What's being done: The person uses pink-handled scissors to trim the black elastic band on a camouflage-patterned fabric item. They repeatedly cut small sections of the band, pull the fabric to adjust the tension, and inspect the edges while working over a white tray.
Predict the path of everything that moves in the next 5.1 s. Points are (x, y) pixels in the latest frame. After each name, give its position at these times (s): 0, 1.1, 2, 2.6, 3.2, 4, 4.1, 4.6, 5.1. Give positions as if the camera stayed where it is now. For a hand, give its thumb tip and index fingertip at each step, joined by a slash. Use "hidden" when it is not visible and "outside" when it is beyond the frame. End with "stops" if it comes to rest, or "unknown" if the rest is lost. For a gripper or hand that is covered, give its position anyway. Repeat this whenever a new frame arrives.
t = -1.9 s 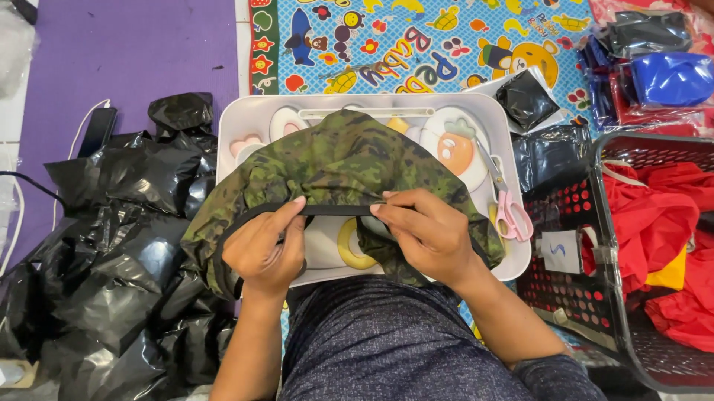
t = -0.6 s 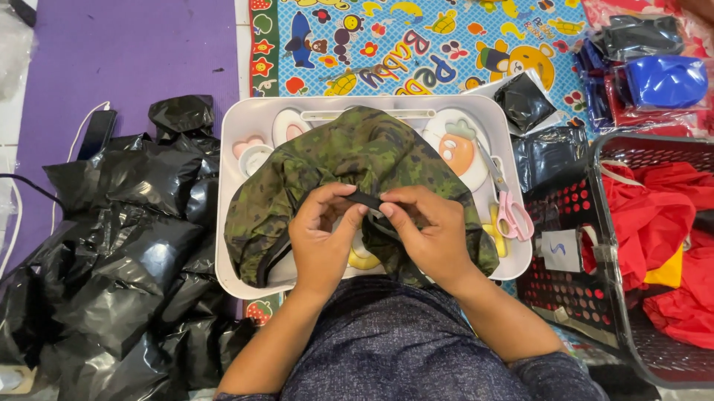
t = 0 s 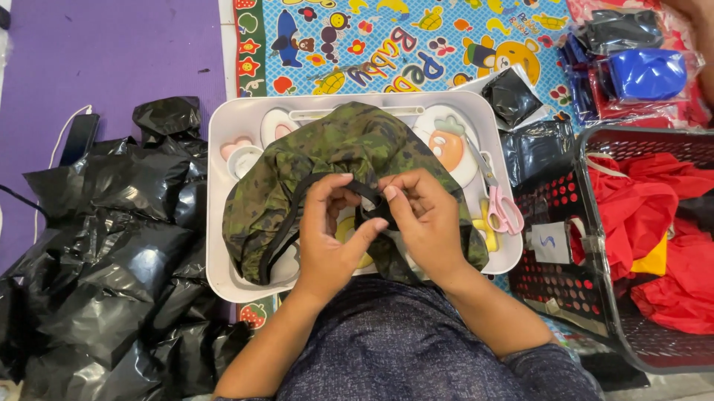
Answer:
camouflage fabric cover with black elastic band: (355, 162) (352, 193) (355, 194) (339, 202) (332, 204) (323, 208) (323, 208) (318, 208) (315, 211)
pink-handled scissors: (492, 183) (485, 191) (445, 208) (415, 208) (411, 209) (397, 211) (397, 210) (388, 217) (381, 214)
left hand: (388, 219)/(350, 178) (336, 179)/(313, 146) (306, 169)/(293, 132) (318, 178)/(297, 137) (316, 176)/(292, 139) (303, 176)/(277, 141) stops
right hand: (391, 186)/(385, 193) (489, 227)/(501, 219) (461, 260)/(462, 228) (446, 255)/(444, 222) (446, 261)/(443, 224) (429, 257)/(425, 227) (430, 258)/(424, 229) (417, 264)/(414, 234) (405, 264)/(406, 236)

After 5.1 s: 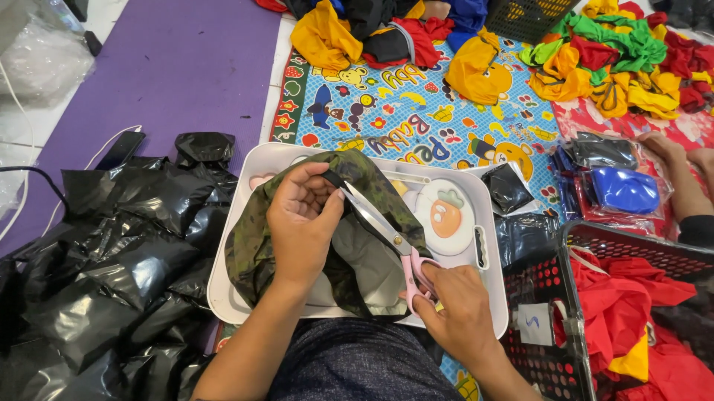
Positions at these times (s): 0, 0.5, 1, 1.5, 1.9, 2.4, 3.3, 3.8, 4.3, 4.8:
camouflage fabric cover with black elastic band: (348, 231) (351, 231) (355, 230) (356, 224) (357, 216) (380, 218) (355, 198) (374, 179) (350, 175) (357, 178)
pink-handled scissors: (403, 245) (410, 240) (413, 240) (434, 230) (490, 228) (472, 244) (455, 237) stops
left hand: (341, 196)/(327, 166) (345, 201)/(335, 169) (344, 205)/(335, 173) (344, 203)/(334, 171) (327, 188)/(313, 168) (341, 193)/(331, 170) (319, 204)/(336, 189) (348, 159)/(362, 155) (279, 137)/(280, 130) (332, 163)/(337, 165)
right hand: (414, 298)/(419, 271) (419, 283)/(426, 262) (425, 280)/(431, 259) (444, 275)/(449, 253) (488, 266)/(501, 254) (472, 273)/(477, 270) (402, 224)/(402, 216) (423, 200)/(421, 195) (420, 243)/(414, 240) (407, 197)/(410, 189)

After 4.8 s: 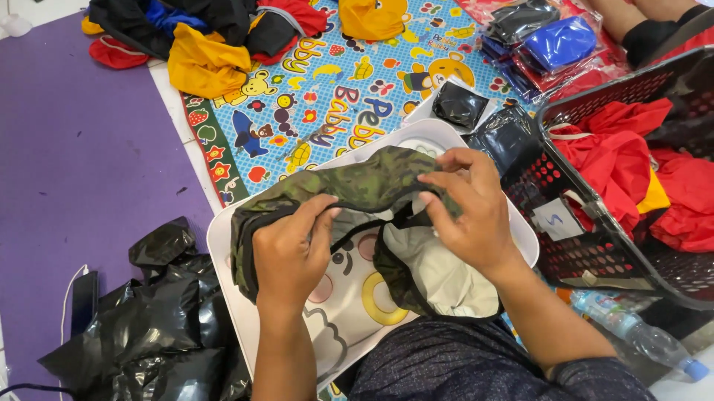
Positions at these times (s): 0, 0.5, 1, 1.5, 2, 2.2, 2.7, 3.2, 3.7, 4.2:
camouflage fabric cover with black elastic band: (363, 200) (345, 204) (342, 197) (352, 191) (347, 203) (348, 197) (359, 202) (332, 210) (304, 217) (332, 214)
left hand: (329, 203)/(335, 201) (247, 204)/(261, 197) (245, 202)/(216, 196) (323, 210)/(311, 202) (285, 212)/(269, 218) (316, 224)/(311, 225) (324, 230)/(316, 213) (248, 249)/(232, 242) (273, 231)/(253, 228) (304, 240)/(302, 227)
right hand: (424, 189)/(421, 178) (407, 217)/(409, 225) (442, 218)/(445, 214) (364, 220)/(366, 226) (424, 220)/(427, 214) (419, 208)/(402, 205) (348, 250)/(366, 218) (352, 245)/(367, 213) (382, 267)/(365, 248) (379, 236)/(368, 228)

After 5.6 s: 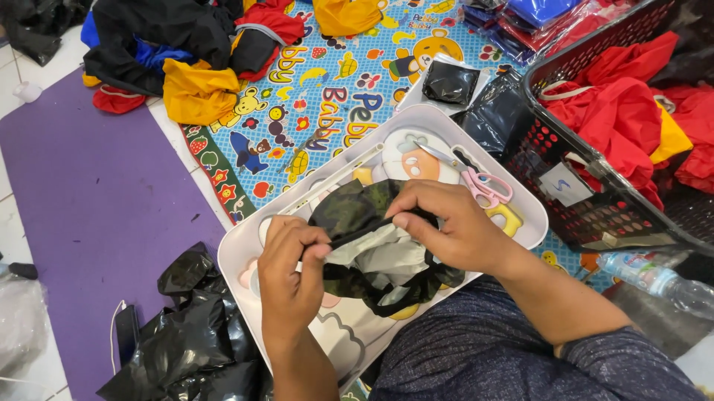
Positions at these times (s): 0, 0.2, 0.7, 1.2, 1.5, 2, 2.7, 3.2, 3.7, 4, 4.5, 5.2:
camouflage fabric cover with black elastic band: (374, 239) (368, 237) (355, 243) (357, 243) (356, 236) (347, 240) (360, 248) (357, 240) (349, 234) (349, 236) (357, 234) (356, 236)
left hand: (332, 245)/(330, 247) (343, 250)/(333, 247) (305, 236)/(307, 259) (333, 235)/(332, 259) (287, 234)/(295, 257) (253, 233)/(268, 260) (316, 225)/(314, 247) (279, 226)/(281, 254) (298, 224)/(311, 245) (328, 248)/(331, 272) (327, 249)/(325, 263) (347, 227)/(342, 225)
right hand: (402, 222)/(394, 221) (392, 223)/(397, 223) (396, 222)/(405, 234) (380, 233)/(391, 223) (410, 212)/(414, 223) (429, 212)/(432, 217) (400, 217)/(405, 236) (441, 196)/(444, 205) (382, 215)/(401, 190) (377, 227)/(381, 239) (394, 218)/(393, 227) (369, 213)/(365, 205)

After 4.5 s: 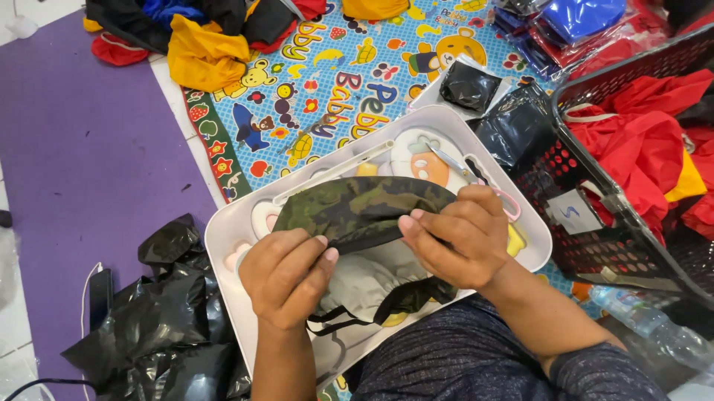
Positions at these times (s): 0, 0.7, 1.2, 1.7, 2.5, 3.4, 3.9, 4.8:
camouflage fabric cover with black elastic band: (366, 228) (367, 232) (363, 213) (350, 213) (352, 210) (368, 202) (351, 202) (339, 198)
left hand: (332, 240)/(328, 256) (359, 221)/(354, 218) (270, 199)/(280, 205) (244, 200)/(249, 227) (339, 243)/(343, 199) (347, 223)/(324, 221) (290, 224)/(280, 232) (381, 246)/(338, 233)
right hand: (406, 216)/(406, 225) (384, 209)/(380, 199) (440, 165)/(438, 173) (494, 171)/(493, 175) (419, 196)/(426, 196) (445, 192)/(450, 195) (477, 184)/(480, 196) (379, 226)/(377, 221)

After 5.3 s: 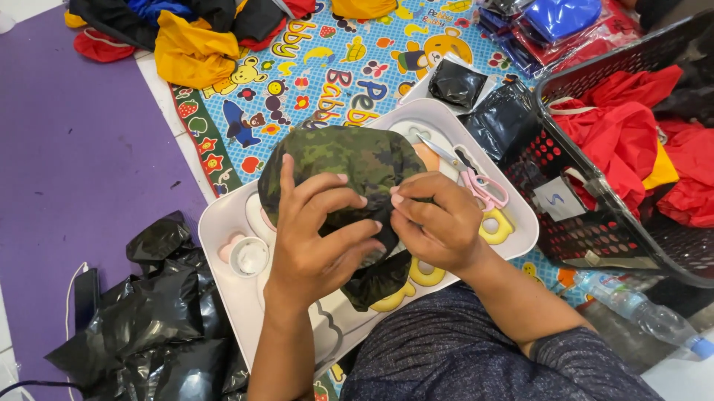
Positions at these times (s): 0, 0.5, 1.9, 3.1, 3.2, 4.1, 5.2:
camouflage fabric cover with black elastic band: (351, 189) (351, 201) (360, 239) (356, 239) (354, 239) (353, 251) (352, 249)
pink-handled scissors: (462, 168) (462, 168) (462, 168) (469, 170) (468, 167) (376, 176) (384, 179)
left hand: (380, 238)/(371, 229) (345, 207)/(367, 223) (352, 199)/(338, 197) (329, 204)/(325, 207) (330, 206)/(328, 210) (348, 212)/(359, 211) (346, 217)/(352, 218)
right hand: (395, 206)/(401, 207) (392, 198)/(392, 204) (366, 212)/(368, 208) (489, 204)/(493, 195) (489, 203)/(486, 194) (363, 219)/(384, 200) (366, 223)/(388, 191)

